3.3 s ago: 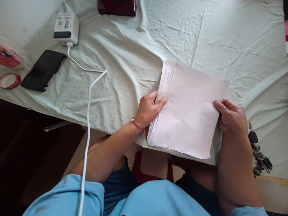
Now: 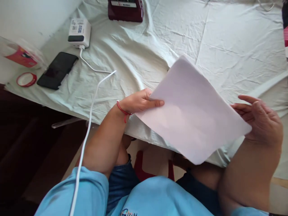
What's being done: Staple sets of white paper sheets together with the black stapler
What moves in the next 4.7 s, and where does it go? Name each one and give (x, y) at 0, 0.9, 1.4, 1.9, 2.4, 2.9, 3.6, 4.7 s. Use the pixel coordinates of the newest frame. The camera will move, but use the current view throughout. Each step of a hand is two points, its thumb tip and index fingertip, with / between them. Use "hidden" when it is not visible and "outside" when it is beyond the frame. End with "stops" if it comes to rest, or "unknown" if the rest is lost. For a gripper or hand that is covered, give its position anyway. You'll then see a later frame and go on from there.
stack of white paper sheets: (193, 111) (196, 126) (191, 131) (191, 133) (193, 132) (192, 132) (204, 125) (194, 110)
left hand: (166, 109)/(165, 105) (162, 105)/(163, 104) (163, 99)/(164, 94) (161, 96)/(163, 90) (160, 90)/(164, 83) (159, 94)/(169, 86) (168, 81)/(167, 98) (165, 98)/(167, 98)

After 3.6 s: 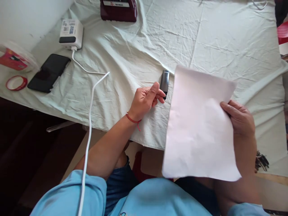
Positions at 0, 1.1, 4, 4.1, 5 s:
stack of white paper sheets: (200, 125) (190, 109) (184, 109) stops
left hand: (162, 81)/(162, 99) (160, 98)/(162, 98) (166, 94)/(160, 101) (165, 95)/(161, 100) (170, 99)/(166, 99)
right hand: (220, 103)/(218, 99) (210, 103)/(214, 98) (209, 103)/(209, 101) (210, 102)/(212, 104) (210, 101)/(214, 107)

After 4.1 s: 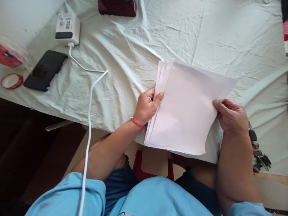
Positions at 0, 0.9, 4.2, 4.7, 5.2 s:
stack of white paper sheets: (185, 108) (186, 110) (209, 86) (188, 129) (182, 145)
left hand: (166, 93)/(162, 99) (171, 99)/(167, 98) (161, 93)/(159, 96) (163, 120)/(156, 120) (165, 125)/(151, 127)

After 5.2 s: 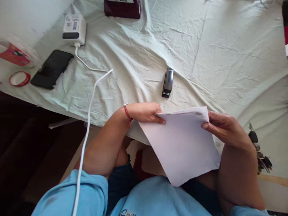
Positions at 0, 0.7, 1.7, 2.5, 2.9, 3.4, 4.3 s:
stack of white paper sheets: (184, 144) (187, 133) (186, 133) (186, 134) (193, 139) (183, 119) (183, 115)
black stapler: (168, 83) (168, 83) (168, 83) (169, 81) (170, 72) stops
left hand: (168, 124)/(154, 126) (159, 98)/(158, 90) (160, 92)/(158, 83) (157, 93)/(168, 87) (158, 91)/(161, 84) unknown
right hand: (200, 126)/(195, 121) (202, 109)/(203, 111) (202, 110)/(206, 115) (205, 105)/(206, 108) (207, 111)/(204, 109) (205, 94)/(204, 90) (203, 98)/(202, 93)

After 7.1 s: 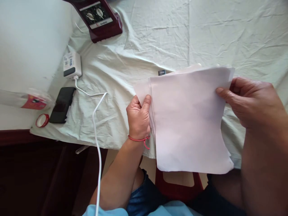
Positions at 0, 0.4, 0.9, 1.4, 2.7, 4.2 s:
left hand: (153, 93)/(150, 94) (147, 92)/(147, 95) (151, 92)/(151, 92) (148, 92)/(150, 93) (149, 92)/(151, 92) (157, 97)/(153, 94)
right hand: (217, 90)/(213, 87) (221, 89)/(220, 89) (218, 90)/(217, 87) (223, 89)/(223, 88) (220, 87)/(220, 85) (221, 90)/(218, 90)

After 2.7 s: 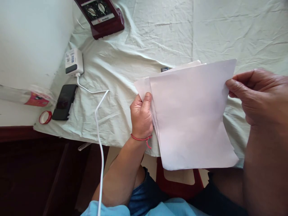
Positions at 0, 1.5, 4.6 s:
stack of white paper sheets: (191, 116) (192, 117) (165, 88)
left hand: (152, 89)/(154, 89) (160, 94)/(156, 91) (127, 87)/(134, 84)
right hand: (225, 84)/(225, 82) (226, 87)/(223, 87) (216, 77)/(203, 81)

